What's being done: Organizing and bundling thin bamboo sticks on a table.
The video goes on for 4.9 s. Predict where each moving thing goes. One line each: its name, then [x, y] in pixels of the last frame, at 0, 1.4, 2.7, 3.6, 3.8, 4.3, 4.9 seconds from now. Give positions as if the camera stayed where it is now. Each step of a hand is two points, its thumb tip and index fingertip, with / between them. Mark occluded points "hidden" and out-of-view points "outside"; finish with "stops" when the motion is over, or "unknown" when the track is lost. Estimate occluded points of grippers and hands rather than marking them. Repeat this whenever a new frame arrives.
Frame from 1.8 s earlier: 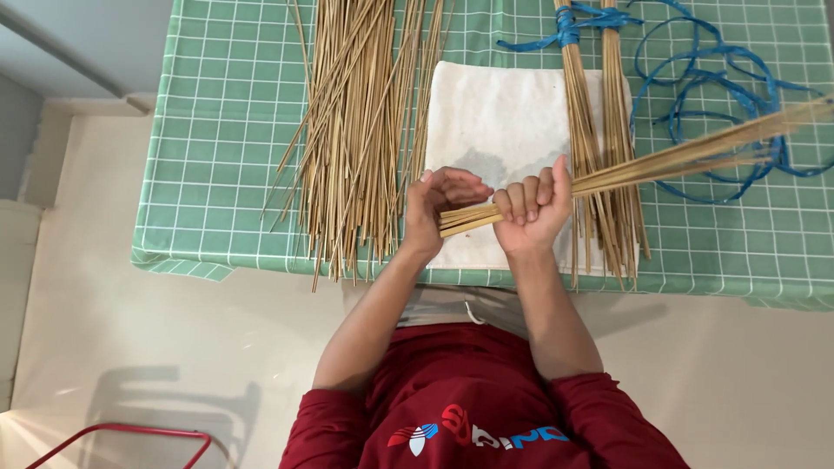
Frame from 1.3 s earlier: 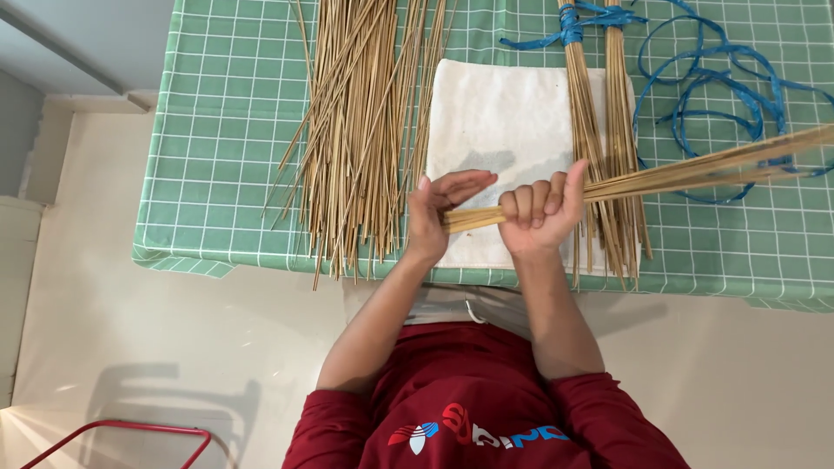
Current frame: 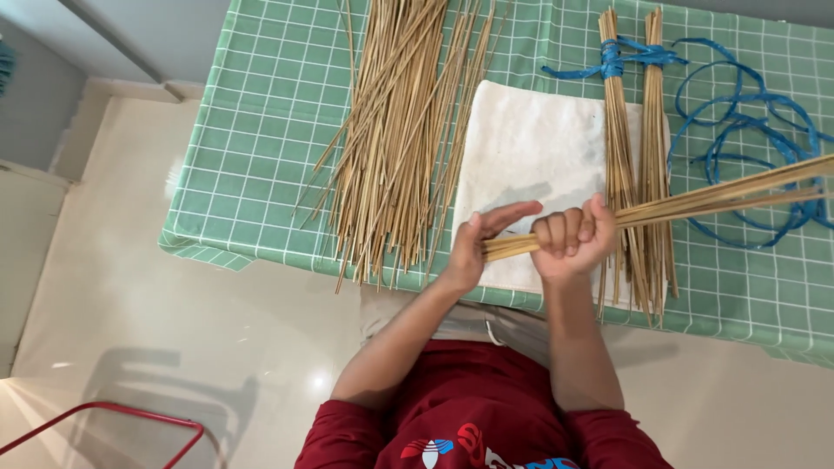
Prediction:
untied bundle of bamboo sticks: [658, 211] [649, 191] [680, 199] [675, 229] [670, 224] [648, 207] [621, 202]
left hand: [475, 211]/[536, 203] [479, 226]/[488, 218] [473, 195]/[521, 192] [449, 206]/[514, 191] [462, 210]/[519, 195] [416, 188]/[414, 180] [389, 198]/[384, 192]
right hand: [601, 198]/[587, 240] [600, 181]/[581, 214] [619, 191]/[586, 222] [616, 205]/[589, 245] [591, 204]/[569, 243] [582, 196]/[570, 230] [568, 190]/[558, 224]

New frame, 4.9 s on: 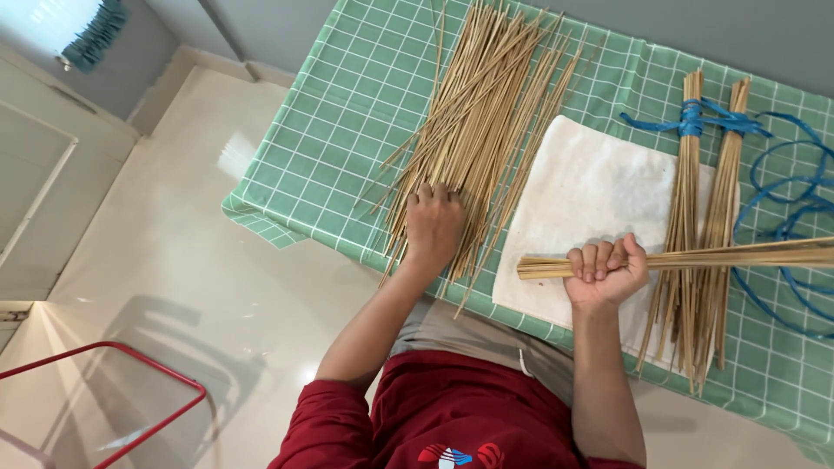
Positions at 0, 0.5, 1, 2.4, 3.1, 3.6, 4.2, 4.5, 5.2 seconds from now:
untied bundle of bamboo sticks: [684, 259] [692, 256] [703, 246] [750, 277] [737, 286] [722, 281] [704, 268] stops
left hand: [447, 208]/[443, 201] [454, 200]/[451, 198] [500, 232]/[508, 228] [545, 208]/[603, 213] [530, 227]/[590, 216] [510, 208]/[573, 234] [468, 190]/[453, 187] [466, 187]/[454, 186] [436, 162]/[435, 162]
right hand: [629, 236]/[613, 267] [630, 236]/[614, 266] [634, 232]/[616, 260] [668, 245]/[636, 274] [649, 250]/[632, 283] [638, 248]/[624, 279] [631, 239]/[620, 266] stops

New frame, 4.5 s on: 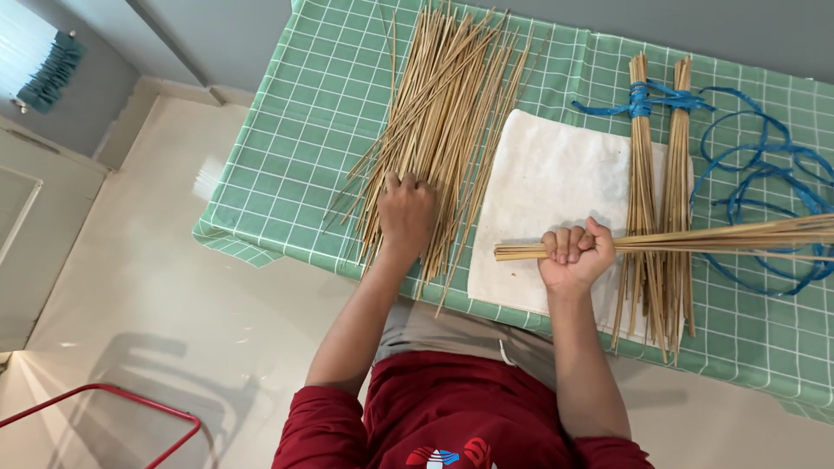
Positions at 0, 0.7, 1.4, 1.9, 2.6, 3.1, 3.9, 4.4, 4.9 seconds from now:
untied bundle of bamboo sticks: [665, 242] [663, 239] [664, 232] [705, 235] [731, 246] [722, 245] [748, 258] [722, 255] [735, 265]
thin bamboo stick: hidden hidden [674, 174] [707, 206] [711, 189] [710, 224] hidden hidden hidden
left hand: [432, 189]/[419, 189] [399, 168]/[398, 168] [454, 221]/[450, 203] [526, 242]/[523, 224] [513, 234]/[512, 221] [514, 240]/[511, 223] [537, 229]/[549, 246] [515, 239]/[563, 219] [503, 227]/[548, 225]
right hand: [593, 224]/[584, 248] [588, 222]/[581, 247] [604, 214]/[586, 242] [631, 219]/[596, 239] [651, 226]/[608, 243] [673, 238]/[640, 205] [657, 232]/[610, 260] [634, 232]/[603, 269] [620, 234]/[598, 271]

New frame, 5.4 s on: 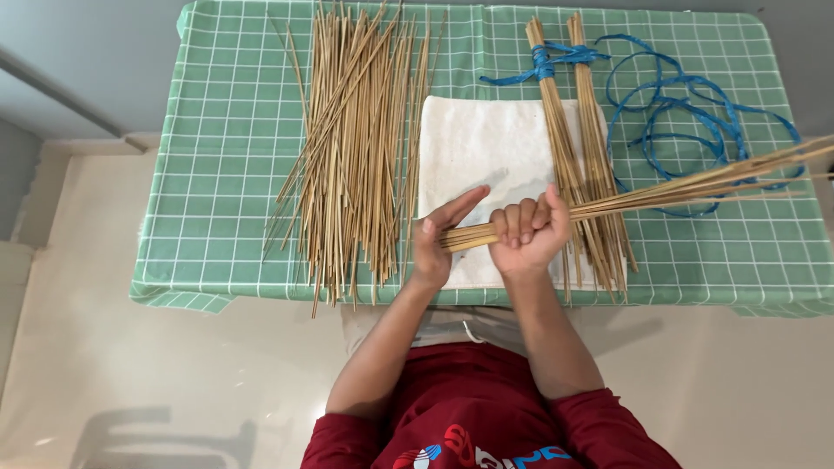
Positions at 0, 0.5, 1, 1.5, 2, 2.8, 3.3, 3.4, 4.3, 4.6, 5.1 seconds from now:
untied bundle of bamboo sticks: [625, 202] [615, 209] [616, 205] [620, 209] [622, 235] [606, 230] [603, 233] [602, 225] [582, 166] [571, 167] [575, 162]
left hand: [422, 218]/[481, 188] [426, 220]/[469, 190] [416, 211]/[479, 215] [484, 249]/[472, 204] [472, 244]/[476, 230] [450, 231]/[472, 259] [452, 214]/[449, 254] [457, 214]/[450, 252] [393, 233]/[387, 227] [386, 220]/[368, 218] [361, 225]/[356, 225]
right hand: [553, 189]/[539, 228] [545, 198]/[538, 233] [542, 199]/[537, 234] [562, 195]/[556, 230] [582, 212]/[568, 249] [559, 211]/[547, 248] [543, 213]/[538, 250] [541, 207]/[537, 244] [540, 171]/[534, 212] [517, 176]/[517, 214] [513, 178]/[513, 216]

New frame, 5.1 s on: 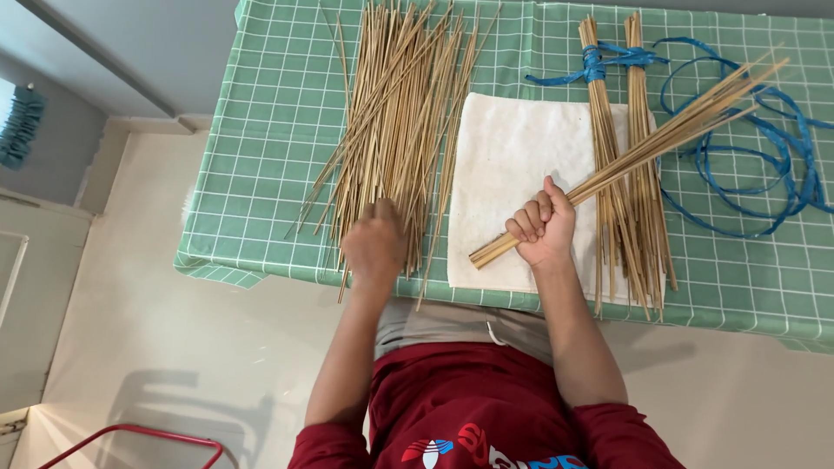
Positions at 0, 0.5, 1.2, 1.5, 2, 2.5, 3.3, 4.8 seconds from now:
untied bundle of bamboo sticks: [619, 167] [618, 157] [647, 167] [626, 188] [655, 207] [658, 230] [664, 232] [677, 232]
thin bamboo stick: hidden [592, 115] [662, 150] hidden hidden hidden hidden hidden
left hand: [392, 215]/[387, 214] [486, 225]/[485, 214] [515, 234]/[514, 224] [479, 208]/[496, 220] [458, 186]/[511, 201] [444, 198]/[512, 217] [447, 219]/[523, 214] [447, 208]/[503, 176]
right hand: [550, 179]/[547, 218] [581, 180]/[537, 201] [556, 181]/[542, 217] [589, 179]/[569, 214] [588, 194]/[570, 238] [594, 210]/[582, 253] [596, 221]/[583, 256] [602, 231]/[602, 256]

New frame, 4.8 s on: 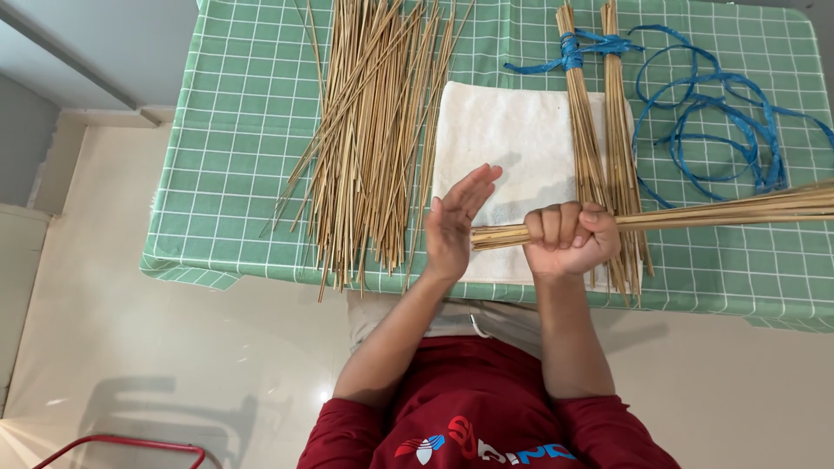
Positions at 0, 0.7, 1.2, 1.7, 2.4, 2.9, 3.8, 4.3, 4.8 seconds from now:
untied bundle of bamboo sticks: [658, 219] [646, 205] [654, 184] [638, 173] [624, 170] stops
thin bamboo stick: hidden hidden hidden hidden hidden hidden hidden [401, 93] [408, 65]
left hand: [430, 200]/[486, 166] [420, 196]/[488, 171] [482, 323]/[467, 283] unknown
right hand: [586, 220]/[585, 244] [567, 218]/[568, 241] [553, 207]/[560, 231] [530, 200]/[538, 222] [530, 197]/[538, 221] stops

